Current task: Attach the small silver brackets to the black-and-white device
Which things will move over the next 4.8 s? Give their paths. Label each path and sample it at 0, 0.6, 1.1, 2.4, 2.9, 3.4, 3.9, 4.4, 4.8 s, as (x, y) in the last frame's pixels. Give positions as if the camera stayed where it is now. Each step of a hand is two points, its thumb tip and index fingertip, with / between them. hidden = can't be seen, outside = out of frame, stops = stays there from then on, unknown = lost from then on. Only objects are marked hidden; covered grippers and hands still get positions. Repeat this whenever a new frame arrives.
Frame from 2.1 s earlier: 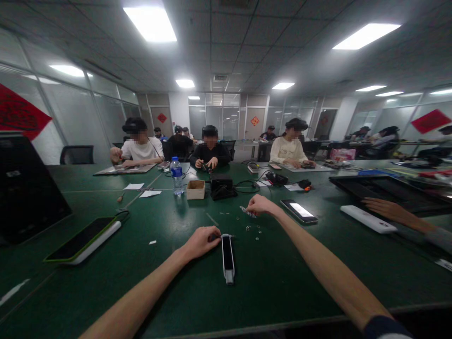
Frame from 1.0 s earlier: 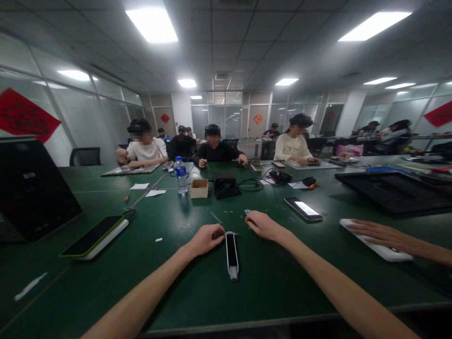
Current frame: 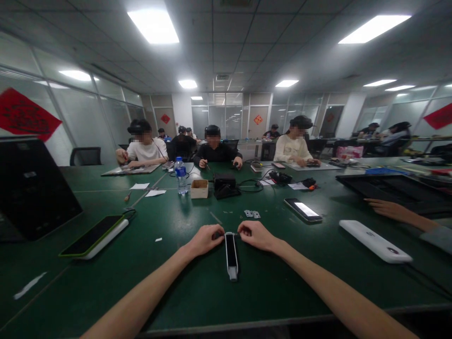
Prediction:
right hand: (242, 236)/(239, 236) (239, 238)/(237, 236) (237, 239)/(236, 236) (238, 239)/(237, 236) (237, 239)/(235, 237) (236, 238)/(235, 236) (237, 239)/(235, 230) (264, 225)/(262, 227) (263, 225)/(263, 227)

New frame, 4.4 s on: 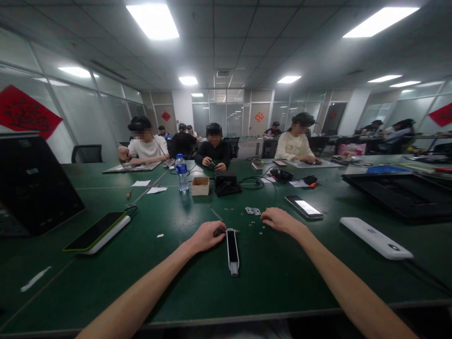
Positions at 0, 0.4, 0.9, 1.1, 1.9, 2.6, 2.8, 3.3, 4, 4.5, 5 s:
left hand: (225, 235)/(226, 231) (224, 235)/(226, 230) (224, 236)/(227, 230) (224, 235)/(226, 230) (228, 230)/(228, 227) (227, 227)/(230, 224) (226, 227)/(229, 225) (217, 229)/(220, 227) (222, 233)/(225, 232) stops
right hand: (264, 220)/(262, 222) (263, 220)/(263, 222) (253, 221)/(253, 223) (252, 221)/(253, 223) (232, 225)/(230, 229) (232, 224)/(231, 228) (231, 226)/(229, 228) (242, 227)/(240, 228) (238, 231)/(237, 232) stops

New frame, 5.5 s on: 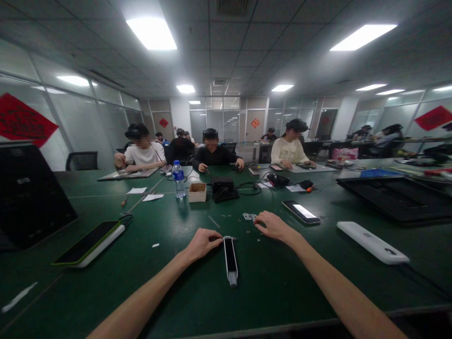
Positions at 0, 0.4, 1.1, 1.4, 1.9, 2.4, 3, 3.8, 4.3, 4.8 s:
right hand: (256, 225)/(254, 226) (248, 232)/(248, 233) (242, 231)/(240, 233) (229, 236)/(228, 241) (228, 236)/(227, 242) (229, 236)/(228, 237) (239, 239)/(238, 240) stops

